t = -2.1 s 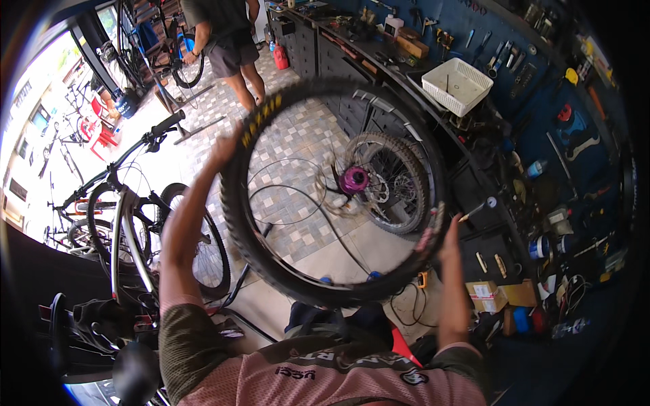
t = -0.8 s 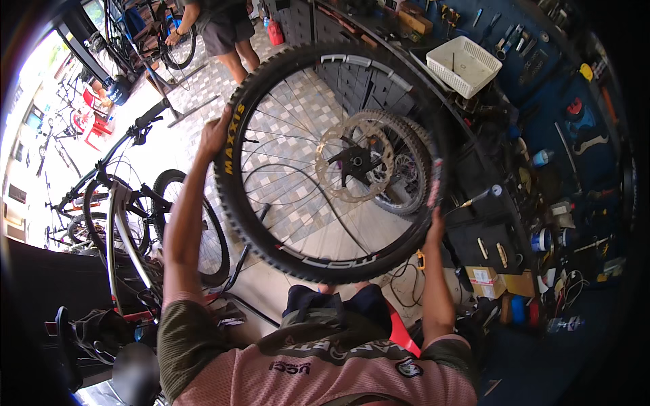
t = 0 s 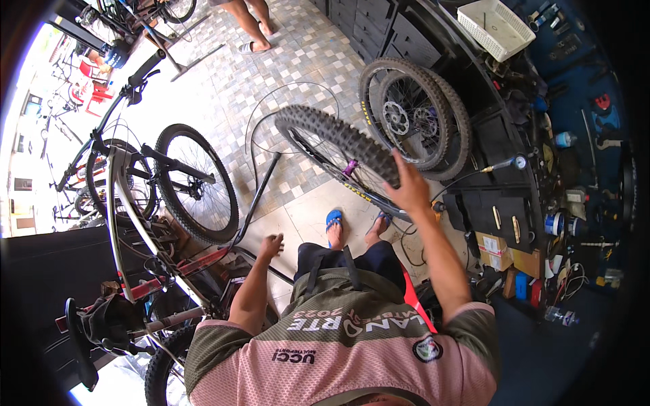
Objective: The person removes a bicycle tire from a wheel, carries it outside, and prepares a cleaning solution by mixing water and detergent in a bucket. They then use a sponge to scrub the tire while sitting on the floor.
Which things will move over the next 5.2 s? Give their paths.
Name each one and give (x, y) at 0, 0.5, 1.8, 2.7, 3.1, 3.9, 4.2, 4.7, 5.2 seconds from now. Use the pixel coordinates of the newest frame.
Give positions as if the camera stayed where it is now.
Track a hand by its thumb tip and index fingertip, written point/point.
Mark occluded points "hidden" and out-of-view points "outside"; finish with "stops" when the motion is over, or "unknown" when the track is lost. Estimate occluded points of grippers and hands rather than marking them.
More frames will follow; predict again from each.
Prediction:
bicycle wheel with knobby Maxxis tire and purple hub: (345, 162) (337, 167) (380, 198) (409, 212) (420, 212) (411, 215) (404, 214) (394, 217) (353, 220)
left hand: (287, 230)/(287, 238) (292, 219)/(291, 223) (355, 191)/(366, 172) (392, 218)/(395, 190) (412, 228)/(408, 197) (407, 223)/(399, 192) (397, 226)/(385, 195) (390, 226)/(385, 209) (354, 229)/(352, 212)
right hand: (389, 185)/(399, 149) (376, 191)/(383, 154) (448, 263)/(472, 256) (543, 310)/(546, 307) (554, 300)/(560, 297) (522, 277)/(526, 266) (522, 273)/(524, 263) (501, 263)/(503, 252) (448, 224)/(442, 203)

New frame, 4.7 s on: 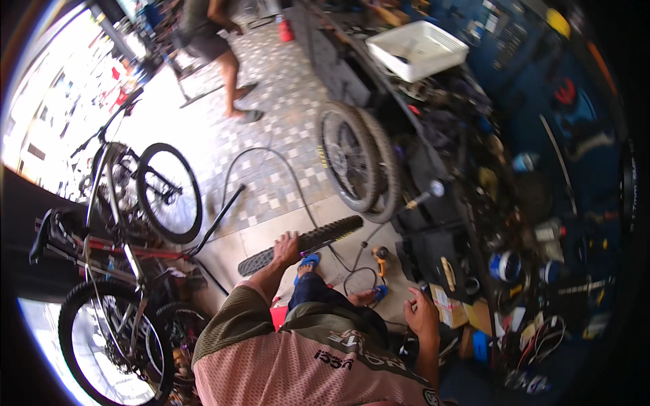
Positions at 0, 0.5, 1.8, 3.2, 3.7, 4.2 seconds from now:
bicycle wheel with knobby Maxxis tire and purple hub: (302, 245) (260, 239) (237, 247) (234, 242) (238, 244) (230, 241)
bicycle wheel with knobby tire and purple hub: (183, 333) (183, 333) (183, 333) (199, 343) (201, 339) (205, 336)
left hand: (297, 252)/(293, 235) (260, 248)/(259, 232) (238, 325)/(236, 327) (187, 334)/(192, 331) (215, 342)/(213, 347) (217, 351)/(203, 353)
right hand: (406, 302)/(410, 290) (321, 244)/(319, 223) (244, 239)/(230, 225) (240, 219)/(225, 206) (244, 223)/(229, 209) (249, 237)/(243, 220)

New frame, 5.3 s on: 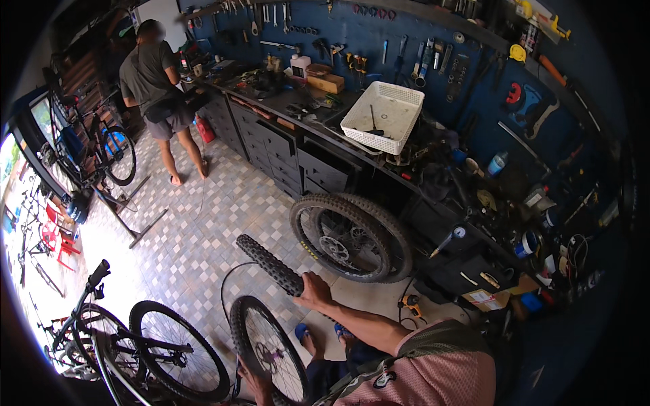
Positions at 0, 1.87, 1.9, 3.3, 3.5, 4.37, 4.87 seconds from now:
bicycle wheel with knobby Maxxis tire and purple hub: (276, 269) (274, 283) (273, 282) (267, 275) (262, 272) (266, 269) (271, 261)
bicycle wheel with knobby tire and purple hub: (269, 350) (239, 283) (239, 283) (237, 265) (238, 262) (229, 259) (233, 252)
left hand: (266, 371)/(238, 358) (258, 288)/(235, 281) (258, 290)/(235, 283) (257, 284)/(234, 276) (253, 282)/(233, 276) (259, 283)/(241, 278) (275, 274)/(257, 268)
right hand: (295, 297)/(304, 278) (435, 208)/(440, 216) (435, 192)/(444, 202) (374, 179)/(380, 170) (370, 147)/(377, 138) (367, 148)/(372, 140) outside

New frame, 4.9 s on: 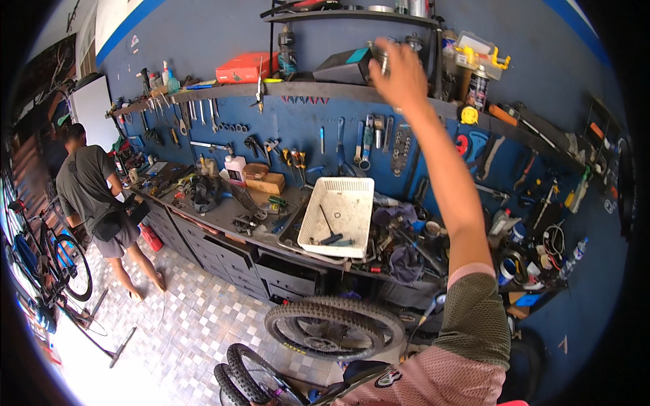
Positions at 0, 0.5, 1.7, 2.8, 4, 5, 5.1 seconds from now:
bicycle wheel with knobby Maxxis tire and purple hub: (266, 378) (261, 359) (255, 381) (151, 391) hidden hidden hidden
bicycle wheel with knobby tire and purple hub: (232, 388) (234, 373) (247, 399) outside hidden hidden hidden
green detergent bottle with red cap: hidden hidden (321, 103) (115, 315) (66, 341) hidden hidden
left hand: (276, 389)/(255, 386) (269, 364)/(246, 362) (281, 397)/(260, 401) (158, 399)/outside unknown
right hand: (372, 67)/(379, 45) (371, 2)/outside (316, 138)/(316, 116) (119, 319)/(115, 313) (67, 344)/(65, 338) unknown

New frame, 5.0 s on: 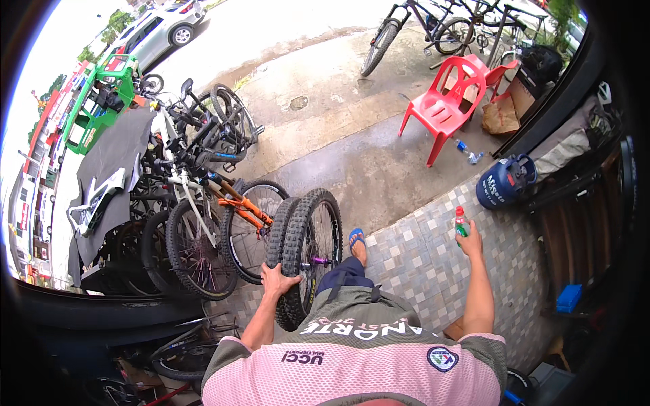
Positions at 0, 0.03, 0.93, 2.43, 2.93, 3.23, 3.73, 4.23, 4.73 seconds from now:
bicycle wheel with knobby Maxxis tire and purple hub: (313, 256) (313, 248) (305, 87) (326, 3) outside outside outside outside outside
bicycle wheel with knobby tire and purple hub: (283, 254) (284, 248) (283, 110) (313, 7) outside outside outside outside outside
green detergent bottle with red cap: (462, 223) (458, 217) (387, 67) (378, 15) (398, 12) (417, 7) (439, 5) outside (481, 6)
left hand: (302, 283)/(280, 269) (303, 273)/(280, 260) (301, 114)/(282, 120) (316, 10)/(308, 12) outside outside outside outside outside
right hand: (457, 241)/(467, 227) (456, 228)/(465, 214) (388, 71)/(390, 65) (374, 16)/(380, 16) (394, 12)/(400, 14) (414, 7)/(419, 8) (436, 4)/(442, 7) outside/(467, 1) (479, 4)/(484, 7)

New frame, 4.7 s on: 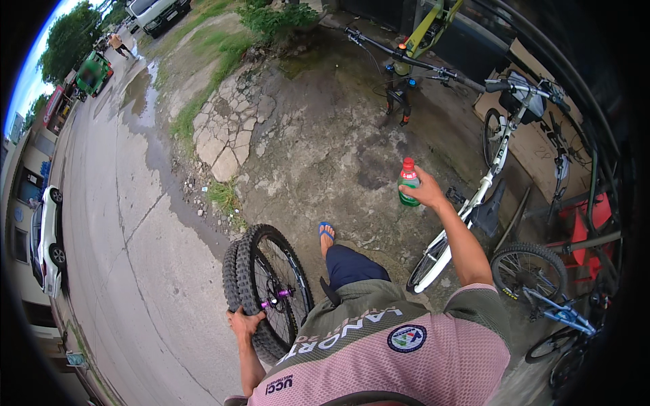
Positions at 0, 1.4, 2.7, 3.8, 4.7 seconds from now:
bicycle wheel with knobby Maxxis tire and purple hub: (276, 292) (299, 30) (415, 15) stops
bicycle wheel with knobby tire and purple hub: (238, 289) (298, 7) outside outside outside
green detergent bottle with red cap: (408, 184) outside outside outside outside
dark metal door: (374, 12) (374, 12) (374, 12) (374, 12) outside
left hand: (265, 315)/(240, 309) (282, 22)/(285, 19) (409, 9)/(420, 14) outside outside
right hand: (401, 188)/(407, 168) outside outside outside outside

